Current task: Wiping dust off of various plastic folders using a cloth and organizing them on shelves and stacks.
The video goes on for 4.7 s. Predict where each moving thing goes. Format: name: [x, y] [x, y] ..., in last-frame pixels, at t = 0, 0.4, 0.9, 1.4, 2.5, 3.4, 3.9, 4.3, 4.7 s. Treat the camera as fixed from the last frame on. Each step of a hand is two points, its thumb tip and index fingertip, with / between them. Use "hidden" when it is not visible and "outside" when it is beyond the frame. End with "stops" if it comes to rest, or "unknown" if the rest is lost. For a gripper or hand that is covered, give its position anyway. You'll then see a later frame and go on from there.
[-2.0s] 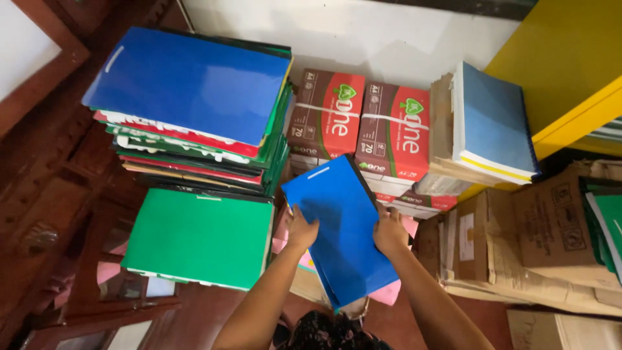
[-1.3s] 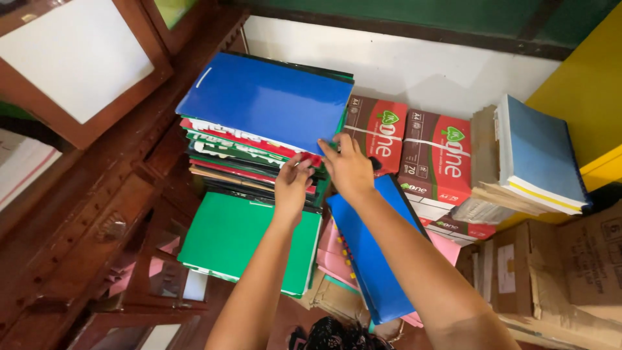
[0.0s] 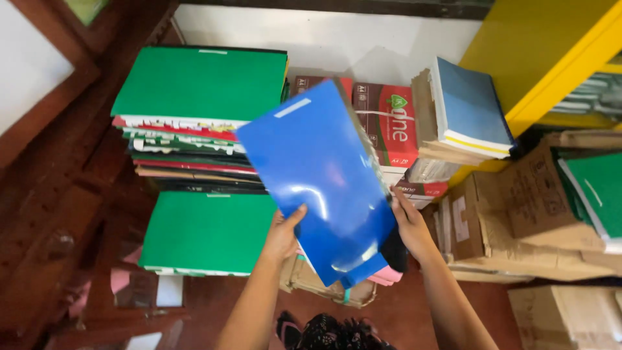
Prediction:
dark blue plastic folder: [319, 180] [359, 197] [349, 213] [353, 218] [320, 200] stops
green plastic folder: [204, 84] [204, 84] [204, 84] [204, 84] [202, 91] [208, 121] [211, 122] [221, 102] [224, 89]
black cloth: [395, 251] [428, 264] [396, 245] [364, 228] [260, 174] [249, 209] [265, 203] [291, 167] [300, 147]
left hand: [303, 208]/[299, 200] [344, 214]/[336, 209] [352, 251]/[324, 240] [315, 196]/[296, 182] [208, 147]/[204, 140] [176, 137]/[179, 147] [185, 142]/[182, 147] [211, 123]/[190, 132] [214, 126]/[197, 134]
right hand: [393, 200]/[390, 186] [421, 223]/[421, 207] [395, 250]/[381, 236] [351, 198]/[345, 178] [258, 128]/[261, 137] [241, 155]/[261, 154] [259, 156]/[269, 146] [281, 124]/[299, 108] [291, 107]/[301, 92]

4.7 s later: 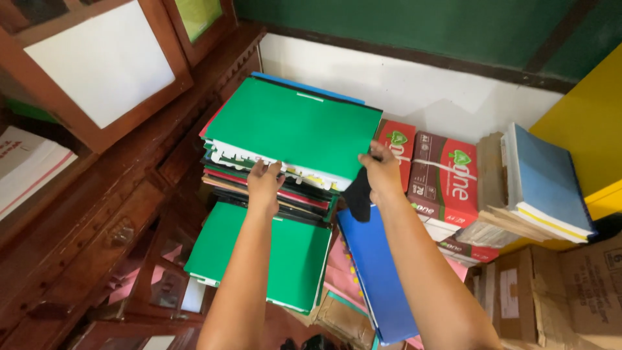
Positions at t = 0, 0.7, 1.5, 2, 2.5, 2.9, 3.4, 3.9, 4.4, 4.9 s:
green plastic folder: [295, 126] [299, 156] [238, 207] [242, 251] [250, 252] [192, 232] stops
yellow folder: hidden [275, 141] [275, 141] [275, 141] [275, 141] [284, 141] [290, 161] [287, 198] [263, 229] [261, 267]
black cloth: [358, 196] [347, 248] [317, 287] [317, 316] [321, 284] [329, 230] [327, 255] [346, 303] [355, 339] [347, 308]
left hand: [279, 161]/[259, 163] [271, 158]/[249, 170] [219, 250]/[216, 244] [236, 269]/[223, 275] [258, 253]/[233, 245] [301, 235]/[299, 225] [281, 202]/[279, 197] [268, 222]/[255, 214] [255, 268]/[241, 259] [251, 296]/[241, 295]
right hand: [358, 156]/[369, 143] [345, 203]/[370, 196] [300, 255]/[322, 216] [293, 289]/[298, 277] [323, 246]/[323, 237] [346, 180]/[348, 181] [330, 215]/[332, 200] [340, 266]/[337, 243] [337, 302]/[331, 282] [356, 289]/[348, 253]

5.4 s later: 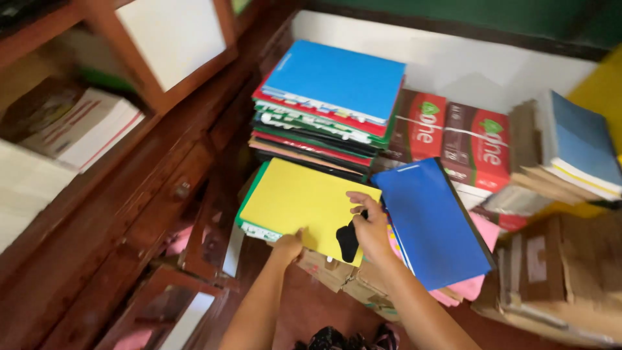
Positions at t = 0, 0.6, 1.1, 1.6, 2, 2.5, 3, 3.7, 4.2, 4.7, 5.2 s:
light blue plastic folder: [336, 80] [336, 80] [336, 80] [336, 80] [336, 80] [336, 80] [336, 80] [340, 76] [364, 115] [379, 193] [326, 232]
black cloth: [348, 239] [352, 231] [410, 229] [439, 219] [448, 239] [432, 201] [406, 129] [404, 127] [421, 162] [478, 194] [420, 209]
left hand: [306, 233]/[300, 252] [349, 234]/[351, 229] [403, 231]/[387, 222] [430, 253]/[411, 224] [445, 264]/[416, 222] [427, 246]/[417, 229] [403, 154]/[399, 136] [386, 116]/[382, 106] [378, 162]/[353, 151] [290, 212]/[312, 198] [279, 278]/[268, 261]
right hand: [357, 222]/[348, 194] [368, 217]/[387, 202] [428, 216]/[425, 218] [442, 227]/[445, 205] [451, 258]/[449, 234] [440, 216]/[433, 199] [418, 130]/[412, 117] [413, 121]/[408, 116] [415, 141]/[415, 133] [459, 185]/[449, 185] [401, 203]/[384, 190]

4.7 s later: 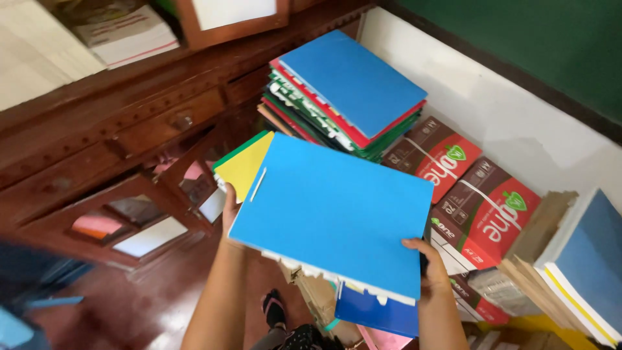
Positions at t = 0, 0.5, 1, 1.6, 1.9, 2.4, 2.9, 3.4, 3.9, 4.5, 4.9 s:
light blue plastic folder: [334, 214] [255, 225] [102, 222] [82, 154] [109, 120] [117, 115] [105, 116] [113, 112] [100, 117] stops
black cloth: [424, 262] [344, 245] [181, 213] [150, 142] [157, 58] [73, 113] [117, 76] [12, 115] [128, 77] [109, 98] [141, 91]
left hand: [225, 188]/[257, 185] [177, 240]/[184, 222] [6, 255]/[8, 241] outside [36, 130]/[35, 137] [43, 133]/[43, 139] [34, 127]/[14, 128] [38, 135]/[32, 133] [32, 126]/[15, 126] [30, 128]/[15, 127] [21, 121]/[8, 118]
right hand: [406, 243]/[403, 240] [324, 228]/[325, 210] [153, 206]/[173, 187] [121, 130]/[135, 114] [153, 63]/[161, 34] [72, 130]/[66, 114] [121, 86]/[127, 68] [20, 120]/[12, 109] [128, 88]/[136, 76] [116, 110]/[114, 95] [147, 104]/[145, 87]

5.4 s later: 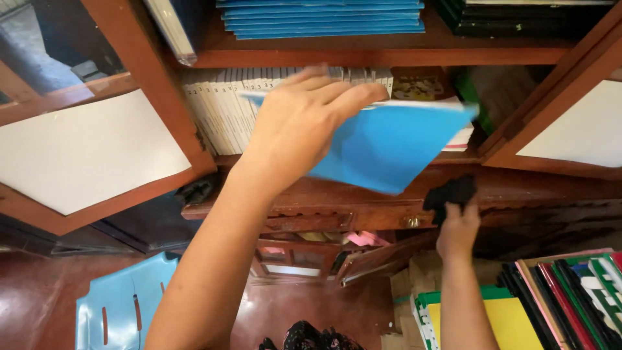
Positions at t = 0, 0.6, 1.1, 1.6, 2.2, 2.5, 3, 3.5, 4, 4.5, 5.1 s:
light blue plastic folder: [374, 138] [318, 166] [294, 168] [283, 179] [288, 183] [282, 177] [292, 172] [342, 169] [395, 201] [406, 191] [344, 166]
black cloth: [449, 197] [347, 192] [310, 185] [310, 177] [321, 184] [327, 188] [327, 216] [374, 209] [424, 245] [435, 257] [382, 253]
left hand: [353, 110]/[375, 85] [315, 150]/[331, 136] [300, 146]/[294, 141] [300, 172]/[300, 153] [298, 158]/[296, 148] [280, 139]/[278, 133] [288, 143]/[282, 134] [357, 108]/[355, 102] [300, 203]/[283, 194] [316, 205]/[294, 186] [248, 166]/[234, 138]
right hand: [450, 207]/[464, 189] [358, 199]/[356, 171] [316, 177]/[297, 140] [312, 157]/[302, 149] [317, 181]/[303, 189] [344, 185]/[328, 161] [325, 195]/[318, 201] [350, 215]/[353, 198] [437, 207]/[442, 195] [453, 225]/[456, 212] [399, 218]/[409, 202]

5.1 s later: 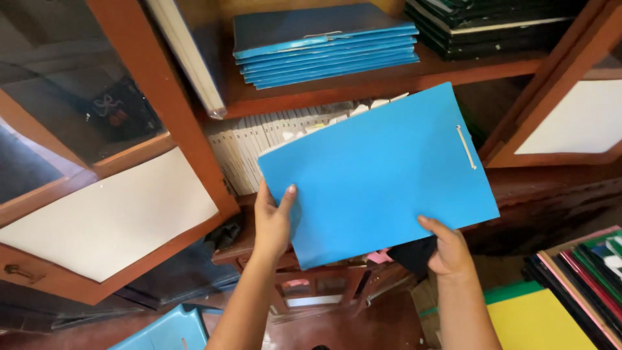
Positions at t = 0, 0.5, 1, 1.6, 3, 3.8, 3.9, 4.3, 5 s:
light blue plastic folder: [379, 177] [370, 81] [364, 33] [351, 0] [359, 10] [359, 10] [359, 10] hidden hidden
black cloth: [414, 254] [396, 172] [371, 108] [392, 59] [414, 97] [432, 237] [438, 251] [428, 321] outside
left hand: [294, 189]/[276, 166] [290, 81]/[253, 44] [330, 81]/[342, 56] [323, 37]/[334, 14] [369, 92]/[378, 74] [410, 209]/[409, 214] [416, 223]/[417, 223] [412, 299]/[410, 312] outside
right hand: [424, 219]/[428, 204] [411, 134]/[406, 122] [389, 64]/[379, 57] [394, 73]/[387, 35] [409, 98]/[426, 71] [446, 243]/[440, 236] [460, 259]/[452, 250] [434, 328]/[432, 323] outside

